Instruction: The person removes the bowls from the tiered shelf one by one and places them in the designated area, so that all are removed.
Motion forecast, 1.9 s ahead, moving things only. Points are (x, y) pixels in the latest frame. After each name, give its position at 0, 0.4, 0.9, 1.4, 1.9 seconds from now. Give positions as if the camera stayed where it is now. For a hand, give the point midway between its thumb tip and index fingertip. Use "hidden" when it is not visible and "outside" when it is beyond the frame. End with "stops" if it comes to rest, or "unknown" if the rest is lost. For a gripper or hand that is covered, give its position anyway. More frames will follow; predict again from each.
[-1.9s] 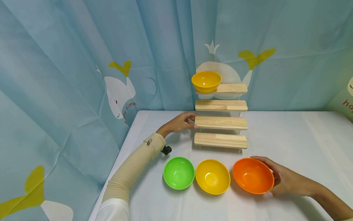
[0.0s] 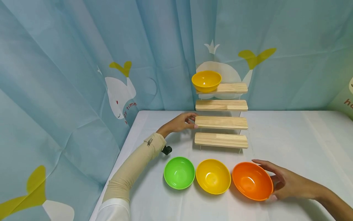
right hand: (268, 176) (273, 167) (273, 150) (267, 127) (256, 103)

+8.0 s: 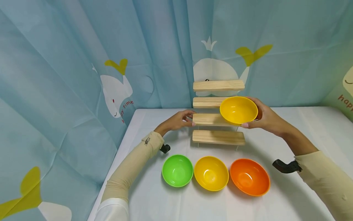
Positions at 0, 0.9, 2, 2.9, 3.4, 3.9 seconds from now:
yellow plastic bowl: (239, 111) (256, 125) (276, 148) hidden hidden hidden
right hand: (249, 112) (266, 126) (287, 148) unknown

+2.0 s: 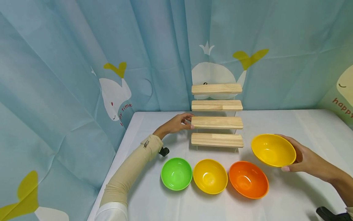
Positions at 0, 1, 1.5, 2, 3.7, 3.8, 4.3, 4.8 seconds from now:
yellow plastic bowl: (274, 150) hidden hidden hidden (290, 181) stops
left hand: (201, 122) (201, 122) (201, 122) (201, 122) (178, 124) (174, 124) (162, 125) (164, 125)

